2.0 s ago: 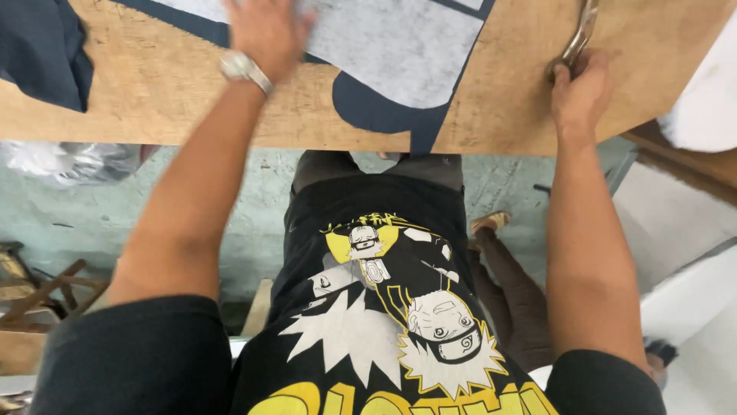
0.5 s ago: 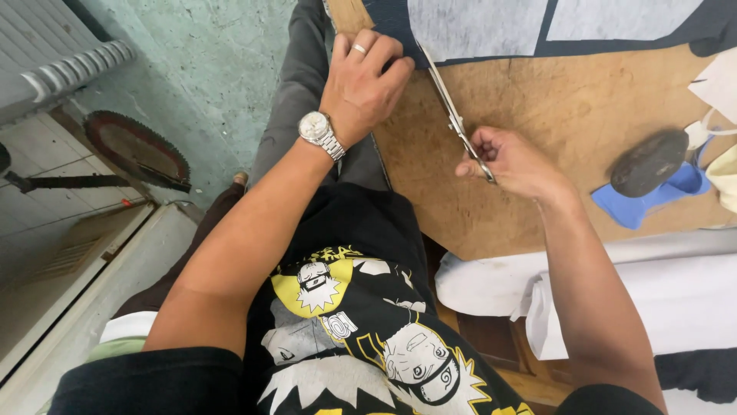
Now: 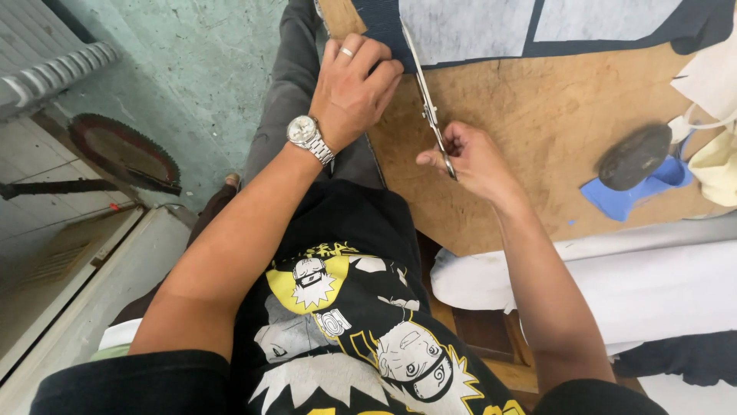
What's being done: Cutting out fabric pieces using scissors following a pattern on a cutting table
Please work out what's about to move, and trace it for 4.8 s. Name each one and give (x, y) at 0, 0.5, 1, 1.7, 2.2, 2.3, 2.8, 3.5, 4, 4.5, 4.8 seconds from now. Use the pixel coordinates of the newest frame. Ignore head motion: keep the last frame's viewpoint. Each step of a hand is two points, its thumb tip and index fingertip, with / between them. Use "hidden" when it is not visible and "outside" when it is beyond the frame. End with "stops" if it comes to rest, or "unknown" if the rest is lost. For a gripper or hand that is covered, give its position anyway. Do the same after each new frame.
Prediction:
metal tailor's scissors: (430, 112) (416, 105) (407, 94) (393, 61) (392, 28) (393, 21) outside outside outside outside outside
navy fabric with white pattern panels: (530, 21) (534, 20) (531, 21) outside outside outside outside outside outside outside outside
left hand: (396, 63)/(393, 70) (393, 66)/(389, 70) (387, 46)/(391, 15) (366, 43)/(376, 11) (355, 49)/(368, 17) (353, 48)/(367, 17) (352, 30)/outside outside outside outside outside
right hand: (416, 159)/(450, 155) (396, 145)/(426, 151) (390, 134)/(409, 139) (366, 98)/(386, 113) (357, 67)/(372, 86) (358, 62)/(373, 80) (371, 31)/(384, 57) outside/(420, 7) outside/(418, 8) (404, 1)/(421, 15) (398, 2)/(418, 16)

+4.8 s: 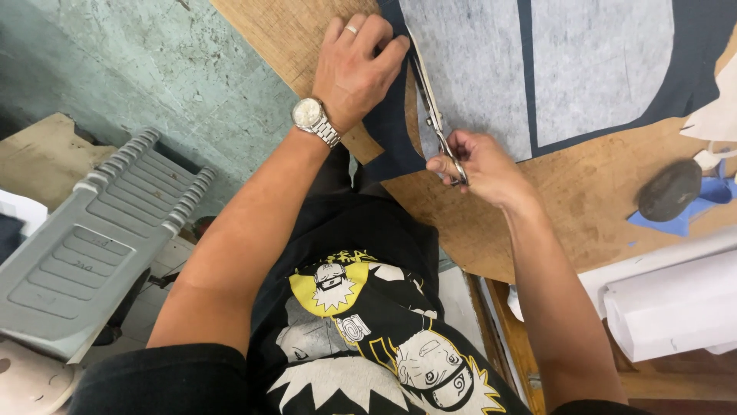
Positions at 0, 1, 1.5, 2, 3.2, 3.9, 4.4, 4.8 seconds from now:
metal tailor's scissors: (435, 119) (483, 135) (521, 179) stops
navy fabric with white pattern panels: (526, 71) (568, 60) (568, 60) (568, 60) (568, 60) (568, 60) (568, 60) hidden
left hand: (398, 34)/(396, 45) (327, 57)/(361, 34) (325, 168)/(342, 169) (354, 290)/(366, 284) (358, 414)/(357, 404) (407, 266)/(412, 259) (458, 217)/(503, 223) (444, 207)/(502, 224)
right hand: (426, 165)/(442, 163) (442, 150)/(447, 140) (412, 264)/(440, 243) (393, 348)/(406, 331) (270, 240)/(262, 238) (268, 203)/(263, 195) (370, 264)/(361, 253) (388, 261)/(375, 258)

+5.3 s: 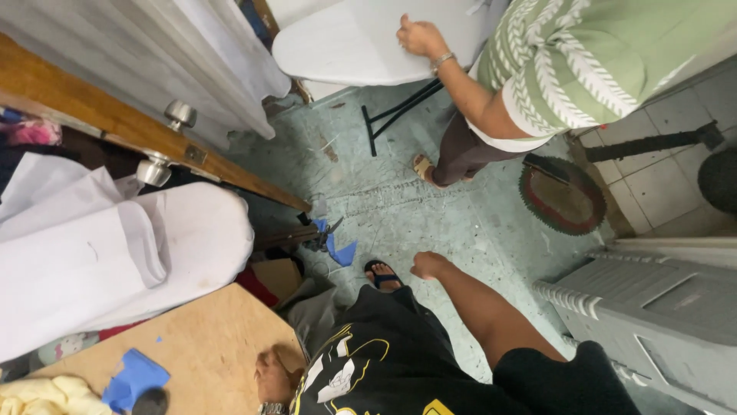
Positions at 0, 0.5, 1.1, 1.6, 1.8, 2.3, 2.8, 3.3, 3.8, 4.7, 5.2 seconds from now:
left hand: (307, 366)/(268, 339) (306, 392)/(300, 360) (298, 358)/(258, 332) (305, 374)/(265, 335) (303, 371)/(261, 336) (304, 377)/(265, 341) (297, 374)/(264, 337) (291, 381)/(265, 340) (299, 376)/(266, 340) (300, 372)/(264, 339) (307, 359)/(272, 329)
right hand: (409, 268)/(418, 271) (372, 290)/(372, 268) (409, 297)/(419, 300) (396, 295)/(403, 292) (399, 300)/(417, 303) (386, 296)/(386, 276) (398, 295)/(406, 294) (395, 296)/(401, 294) (397, 295)/(401, 296) (377, 291)/(394, 280) (380, 276)/(395, 275)

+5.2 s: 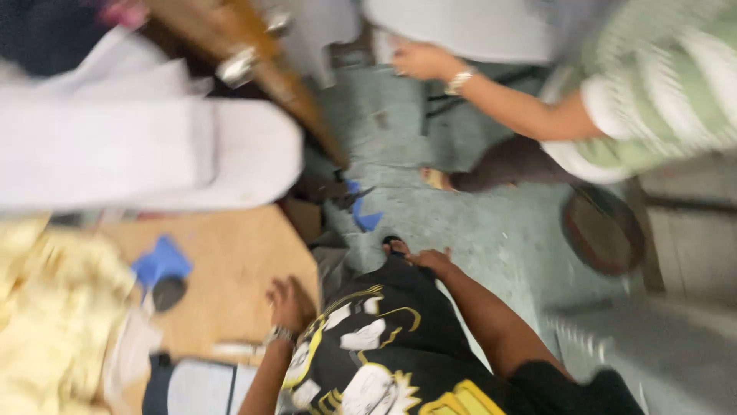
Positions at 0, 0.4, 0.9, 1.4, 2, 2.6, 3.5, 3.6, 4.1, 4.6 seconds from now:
left hand: (313, 311)/(287, 273) (312, 309)/(289, 275) (318, 321)/(286, 278) (317, 324)/(286, 279) (318, 319)/(290, 281) (292, 379)/(259, 367) (305, 387)/(269, 377) (305, 387)/(270, 378) (313, 365)/(306, 336) outside
right hand: (401, 254)/(413, 258) (413, 251)/(431, 253) (432, 222)/(438, 236) (450, 276)/(443, 268) (423, 250)/(430, 252) (388, 257)/(406, 266) (391, 269)/(400, 271) (394, 271)/(402, 274) (352, 315)/(341, 283) outside

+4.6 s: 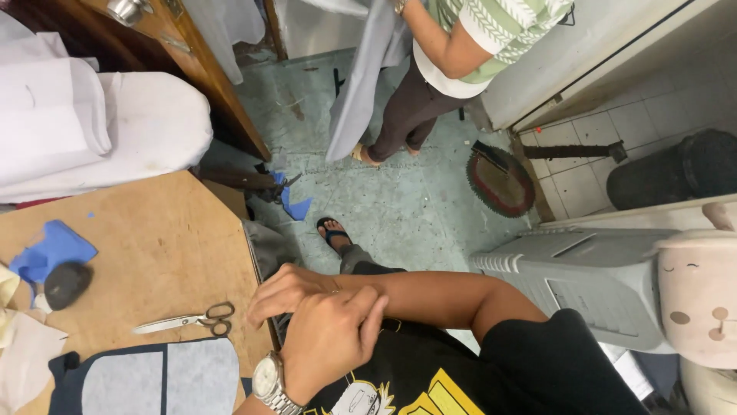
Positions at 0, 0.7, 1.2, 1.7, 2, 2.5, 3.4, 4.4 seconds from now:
metal tailor's scissors: (190, 320) (190, 320) (190, 320) (190, 320) (190, 320) (190, 320) (190, 320) (200, 270)
left hand: (383, 302)/(366, 317) (252, 330)/(253, 334) (302, 288)/(303, 279) (302, 316)/(308, 306) (280, 326)/(284, 322) (281, 331)/(293, 330) (286, 314)/(283, 309) (227, 343)/(205, 368)
right hand: (291, 330)/(258, 330) (358, 174)/(382, 211) (285, 164)/(325, 172) outside/(84, 108) (149, 220)/(185, 224) (230, 260)/(252, 268) (254, 313)/(256, 300) (235, 253)/(231, 243)

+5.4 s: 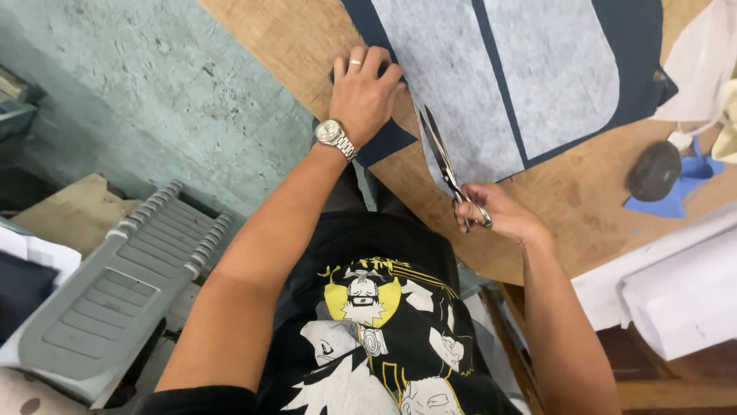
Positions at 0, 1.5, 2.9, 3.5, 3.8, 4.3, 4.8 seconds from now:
metal tailor's scissors: (447, 173) (406, 71) outside outside outside outside outside
navy fabric with white pattern panels: (495, 75) (459, 5) outside outside outside outside outside
left hand: (399, 78)/(390, 77) (389, 74)/(384, 74) outside outside outside outside outside
right hand: (453, 206)/(461, 213) (408, 113)/(431, 115) (368, 37)/(394, 39) (376, 35)/(399, 42) (353, 9)/(377, 14) (354, 0)/(377, 8) outside

